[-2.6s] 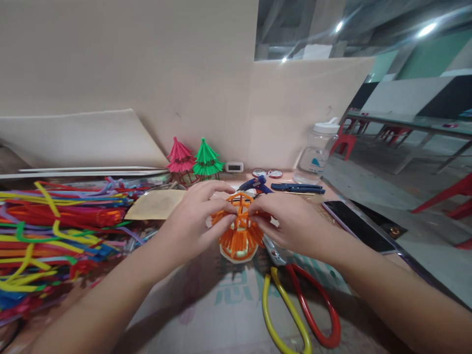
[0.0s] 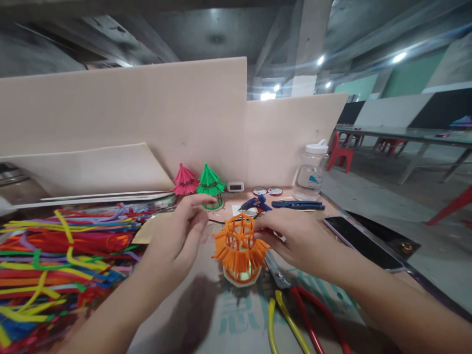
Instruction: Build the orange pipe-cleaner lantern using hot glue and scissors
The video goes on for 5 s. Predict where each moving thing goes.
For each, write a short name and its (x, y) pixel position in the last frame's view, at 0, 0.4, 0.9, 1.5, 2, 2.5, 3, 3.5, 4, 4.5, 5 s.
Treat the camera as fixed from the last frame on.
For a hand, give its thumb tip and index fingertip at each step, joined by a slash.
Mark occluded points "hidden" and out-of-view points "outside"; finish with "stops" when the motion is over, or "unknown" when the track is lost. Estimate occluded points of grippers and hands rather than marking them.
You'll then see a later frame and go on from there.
left hand: (205, 215)/(214, 201) (236, 236)/(240, 232) (235, 237)/(236, 238) (243, 245)/(245, 237) (243, 244)/(243, 242) (238, 236)/(241, 241) (239, 233)/(236, 243) (238, 233)/(236, 243) (238, 233)/(236, 243) (240, 236)/(250, 231) (242, 239)/(252, 235)
right hand: (259, 231)/(256, 234) (256, 239)/(251, 241) (254, 238)/(248, 239) (254, 235)/(246, 236) (253, 238)/(244, 240) (255, 239)/(243, 239) (262, 235)/(253, 237) (259, 238)/(250, 238) (253, 238)/(249, 237) (255, 235)/(253, 238) (256, 236)/(254, 235)

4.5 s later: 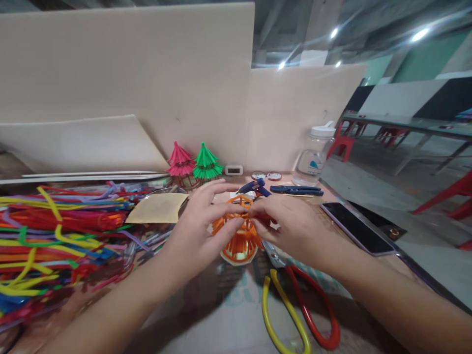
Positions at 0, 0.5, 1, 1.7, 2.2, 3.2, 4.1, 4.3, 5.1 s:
short orange pipe-cleaner piece: (243, 206) (247, 210) (244, 209) (241, 208) (241, 209) (241, 208) (241, 208) (241, 208) (252, 215)
left hand: (237, 218)/(248, 212) (240, 220)/(251, 216) (239, 219)/(241, 216) (238, 224)/(238, 221) (236, 218)/(239, 220) (235, 214)/(234, 224) (236, 215)/(242, 216) (237, 214)/(241, 217) (242, 226)/(258, 217)

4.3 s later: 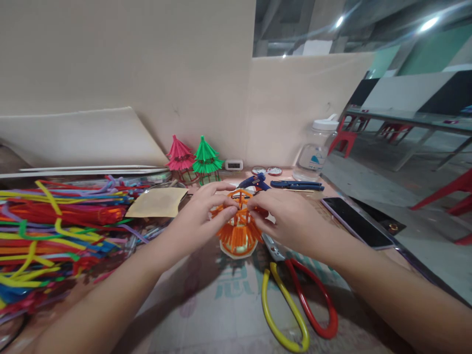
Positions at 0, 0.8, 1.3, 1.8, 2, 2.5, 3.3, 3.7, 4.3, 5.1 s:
scissors with red and yellow handles: (286, 277) (286, 277) (286, 277) (279, 277) (289, 256) (313, 243) (273, 257) (280, 259) (281, 261) (297, 239)
short orange pipe-cleaner piece: (240, 202) (251, 209) (249, 216) (250, 188) (251, 187) (231, 171) (240, 197) (243, 197) (243, 202) (212, 181)
left hand: (236, 208)/(241, 211) (241, 219)/(257, 211) (246, 221)/(251, 227) (234, 202)/(235, 208) (233, 203)/(234, 209) (213, 184)/(214, 197) (226, 212)/(232, 221) (227, 210)/(236, 217) (229, 209)/(234, 217) (212, 186)/(214, 178)
right hand: (253, 211)/(249, 214) (257, 208)/(252, 210) (257, 217)/(254, 219) (277, 294)/(270, 251) (297, 259)/(281, 226) (302, 248)/(292, 222) (271, 277)/(250, 234) (280, 273)/(254, 232) (268, 269)/(261, 237) (286, 237)/(291, 230)

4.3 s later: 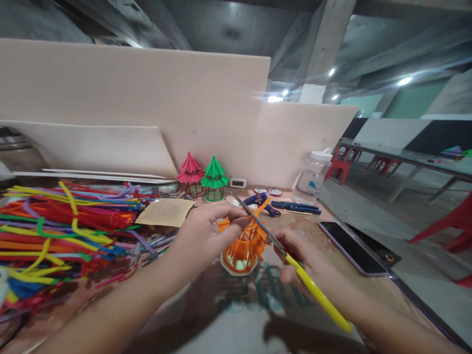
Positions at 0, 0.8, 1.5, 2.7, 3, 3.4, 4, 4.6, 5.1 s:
blue hot glue gun: (259, 201) (259, 201) (261, 200) (298, 192) (290, 211) stops
short orange pipe-cleaner piece: (254, 215) (229, 195) (231, 207) hidden hidden hidden hidden hidden hidden
left hand: (243, 220)/(247, 227) (229, 199)/(230, 193) (226, 209)/(233, 210) (234, 229)/(236, 206) (238, 243)/(241, 219) (241, 242)/(244, 222) (241, 242)/(245, 221) stops
right hand: (277, 273)/(266, 250) (287, 256)/(293, 249) (270, 209)/(271, 198) (282, 206)/(280, 205) (292, 233)/(287, 232) (286, 235)/(289, 232) (283, 234)/(285, 227) (286, 234)/(278, 223) (285, 234)/(280, 225)

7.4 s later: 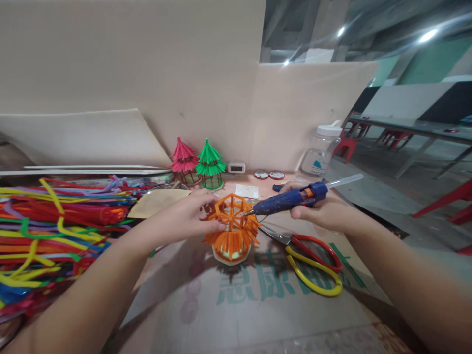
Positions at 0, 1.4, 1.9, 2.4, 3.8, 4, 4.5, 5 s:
blue hot glue gun: (289, 200) (290, 199) (289, 199) (289, 199) (256, 183) (256, 184) (248, 183) (248, 183)
short orange pipe-cleaner piece: hidden hidden hidden hidden (216, 201) (220, 198) (233, 198) (236, 204)
left hand: (225, 224)/(223, 213) (225, 224)/(227, 208) (225, 224)/(221, 214) (226, 224)/(224, 211) (211, 193)/(211, 181) (216, 197)/(213, 194) (229, 199)/(218, 207) (232, 199)/(224, 210)
right hand: (282, 215)/(279, 201) (284, 212)/(289, 218) (284, 211)/(284, 204) (282, 213)/(281, 201) (255, 187)/(255, 183) (269, 194)/(271, 193) (238, 206)/(238, 207) (239, 208)/(239, 208)

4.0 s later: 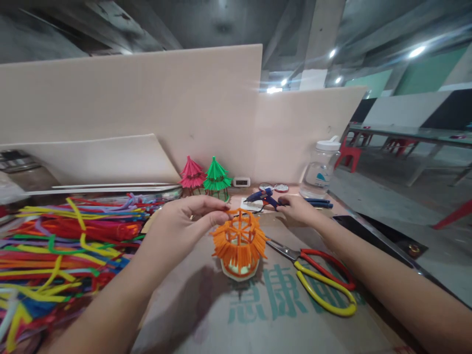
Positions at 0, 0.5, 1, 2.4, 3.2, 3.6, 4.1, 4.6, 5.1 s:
short orange pipe-cleaner piece: (230, 212) (242, 213) (246, 218) (247, 220) (242, 223) (242, 223) (242, 223) (241, 217) hidden
left hand: (227, 212)/(224, 209) (239, 214)/(230, 221) (242, 214)/(235, 224) (243, 221)/(238, 226) (243, 244)/(245, 205) (246, 244)/(250, 206) (246, 244)/(250, 207) (243, 244)/(249, 208) (245, 230)/(247, 220)
right hand: (276, 207)/(277, 206) (248, 221)/(248, 221) (249, 223)/(248, 222) (259, 217)/(254, 220) (250, 226)/(248, 230) (251, 228)/(247, 231) (248, 228)/(243, 230) (263, 235)/(262, 239) (258, 230)/(251, 225)

